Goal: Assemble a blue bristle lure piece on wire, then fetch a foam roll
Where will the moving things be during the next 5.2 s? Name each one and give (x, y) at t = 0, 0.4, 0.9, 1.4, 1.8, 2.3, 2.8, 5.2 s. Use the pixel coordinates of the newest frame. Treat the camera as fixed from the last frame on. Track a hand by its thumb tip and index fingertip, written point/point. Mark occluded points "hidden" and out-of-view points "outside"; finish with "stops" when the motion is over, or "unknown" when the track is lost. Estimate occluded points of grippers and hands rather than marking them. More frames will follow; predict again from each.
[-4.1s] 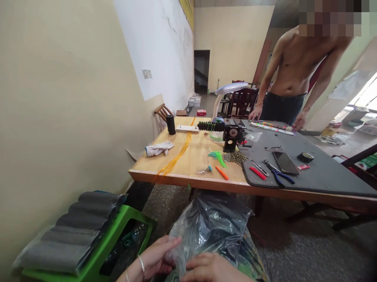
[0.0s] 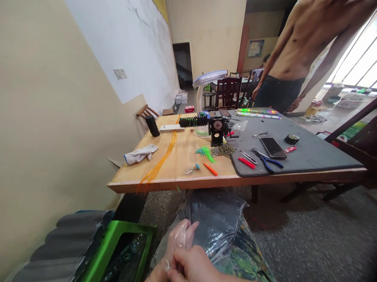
right hand: (174, 278)/(170, 273) outside/(170, 272) outside/(172, 279) outside outside outside outside outside

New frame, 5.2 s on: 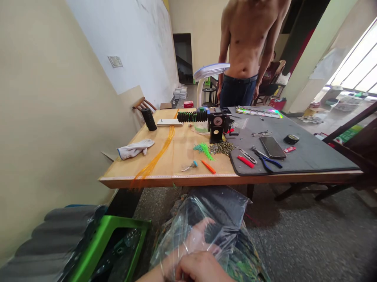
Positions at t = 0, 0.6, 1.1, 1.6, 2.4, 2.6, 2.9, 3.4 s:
left hand: (218, 253)/(215, 225) (216, 251)/(216, 224) (214, 250)/(213, 221) (211, 247)/(213, 220) stops

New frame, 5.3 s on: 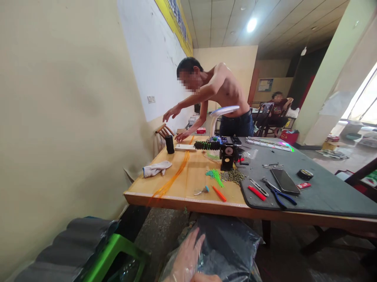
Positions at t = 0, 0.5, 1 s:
clear plastic bag of dark foam rolls: (217, 249) (218, 253) (220, 257)
left hand: (191, 251)/(202, 236) (209, 273)/(209, 237) (210, 273)/(209, 240)

